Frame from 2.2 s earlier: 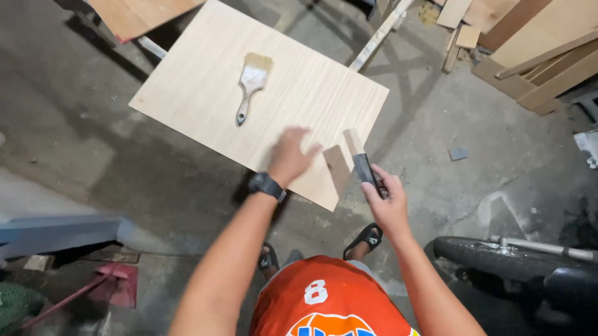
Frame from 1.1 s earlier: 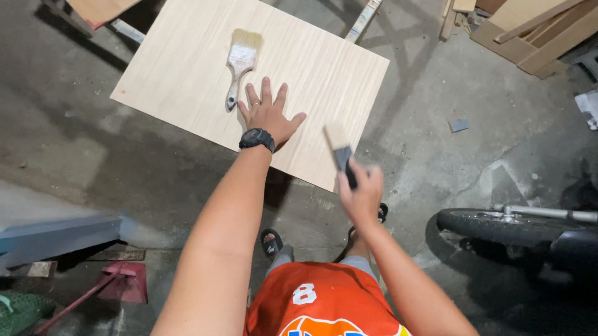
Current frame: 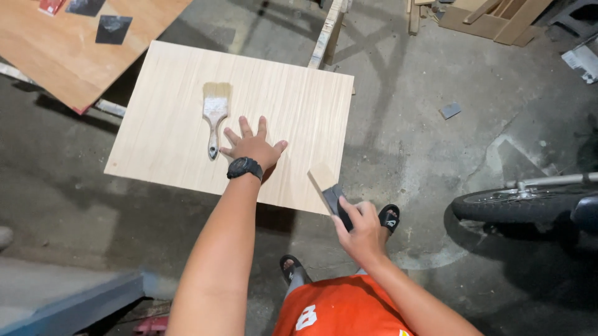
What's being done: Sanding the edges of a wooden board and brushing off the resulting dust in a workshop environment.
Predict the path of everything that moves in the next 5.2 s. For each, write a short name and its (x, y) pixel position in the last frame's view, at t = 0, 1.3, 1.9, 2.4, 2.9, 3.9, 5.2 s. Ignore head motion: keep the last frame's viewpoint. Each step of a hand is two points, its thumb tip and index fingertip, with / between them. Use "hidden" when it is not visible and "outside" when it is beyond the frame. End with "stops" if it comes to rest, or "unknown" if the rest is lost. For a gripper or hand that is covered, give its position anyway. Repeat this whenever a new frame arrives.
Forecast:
wooden sanding block wrapped in dark sandpaper: (335, 200) (321, 181) (336, 113) (340, 103) (327, 173) (341, 97) (320, 174)
left hand: (282, 141)/(260, 120) (282, 135)/(264, 112) (280, 126)/(264, 107) (296, 136)/(265, 101) (300, 139)/(267, 101) (295, 137)/(265, 101) (293, 139)/(264, 102)
right hand: (336, 218)/(341, 201) (323, 194)/(327, 177) (334, 127)/(342, 114) (335, 116)/(344, 105) (324, 190)/(331, 176) (339, 111)/(346, 99) (319, 191)/(326, 174)

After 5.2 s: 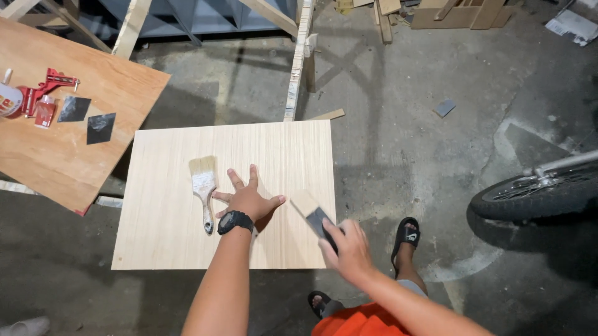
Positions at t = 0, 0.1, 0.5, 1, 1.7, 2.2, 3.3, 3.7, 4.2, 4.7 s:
wooden sanding block wrapped in dark sandpaper: (320, 223) (319, 191) (323, 107) (325, 156) (326, 191) (327, 144) (329, 225) (327, 199) (326, 157) (326, 205)
right hand: (323, 241)/(325, 222) (322, 206)/(325, 192) (317, 120)/(327, 107) (326, 170)/(331, 157) (325, 206)/(330, 189) (327, 159)/(334, 144) (328, 242)/(334, 225) (325, 213)/(331, 196) (322, 170)/(331, 154) (323, 220)/(330, 207)

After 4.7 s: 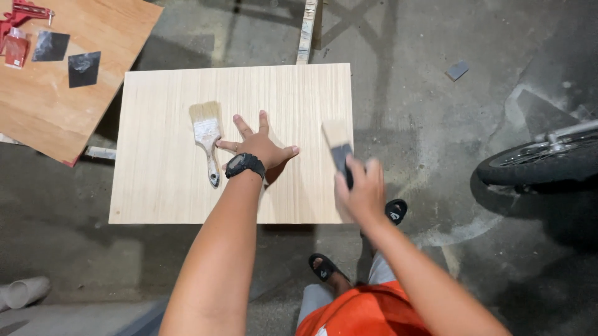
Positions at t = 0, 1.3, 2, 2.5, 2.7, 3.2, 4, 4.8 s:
wooden sanding block wrapped in dark sandpaper: (343, 160) (344, 60) (337, 199) (343, 45) (337, 119) (342, 117) (348, 204) (345, 179)
right hand: (340, 175)/(348, 161) (339, 74)/(348, 63) (337, 217)/(342, 200) (337, 61)/(346, 49) (337, 134)/(346, 115) (342, 131)/(348, 113) (349, 220)/(353, 199) (345, 195)/(349, 173)

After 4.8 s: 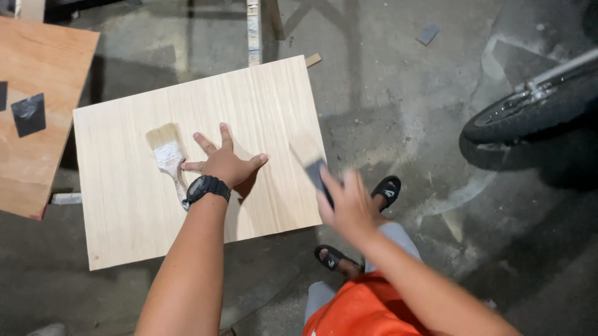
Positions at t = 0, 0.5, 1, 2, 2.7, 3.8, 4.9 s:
wooden sanding block wrapped in dark sandpaper: (319, 175) (304, 72) (330, 162) (340, 218) (309, 80) (326, 140) (313, 73)
left hand: (266, 156)/(220, 128) (267, 156)/(218, 127) (272, 155)/(222, 128) (268, 158)/(219, 128) (275, 157)/(222, 127) (280, 150)/(219, 121) (272, 155)/(217, 124)
right hand: (322, 193)/(322, 169) (304, 91)/(308, 67) (329, 179)/(334, 160) (342, 231)/(343, 210) (306, 90)/(310, 82) (326, 146)/(328, 137) (313, 78)/(319, 71)

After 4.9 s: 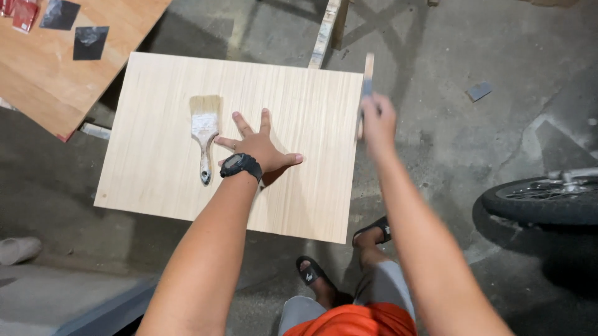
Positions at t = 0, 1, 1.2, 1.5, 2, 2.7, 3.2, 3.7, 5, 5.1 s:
wooden sanding block wrapped in dark sandpaper: (366, 94) (357, 116) (351, 198) (348, 210) (348, 234) (349, 237) (353, 221) (356, 201) (356, 214) (358, 196)
right hand: (365, 98)/(372, 93) (358, 119)/(362, 118) (349, 205)/(353, 193) (349, 215)/(352, 205) (350, 242)/(351, 229) (349, 246)/(351, 232) (353, 226)/(355, 216) (357, 209)/(357, 198) (355, 226)/(359, 211) (356, 205)/(360, 195)

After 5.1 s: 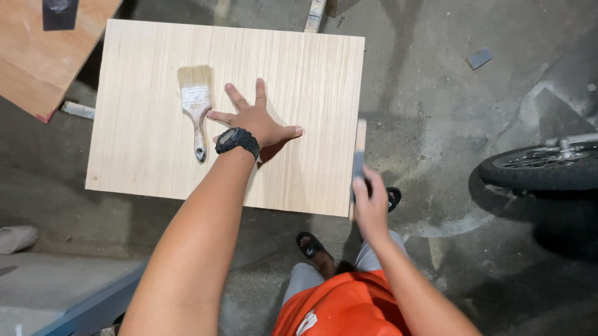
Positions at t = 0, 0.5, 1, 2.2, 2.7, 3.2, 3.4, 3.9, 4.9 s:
wooden sanding block wrapped in dark sandpaper: (358, 168) (357, 173) (358, 128) (359, 100) (360, 65) (364, 34) (361, 85) (360, 64) (361, 39)
right hand: (356, 177)/(359, 167) (357, 182)/(360, 170) (357, 134)/(359, 126) (358, 109)/(360, 101) (361, 71)/(362, 65) (362, 38)/(363, 35) (362, 92)/(363, 87) (363, 70)/(363, 67) (361, 43)/(363, 41)

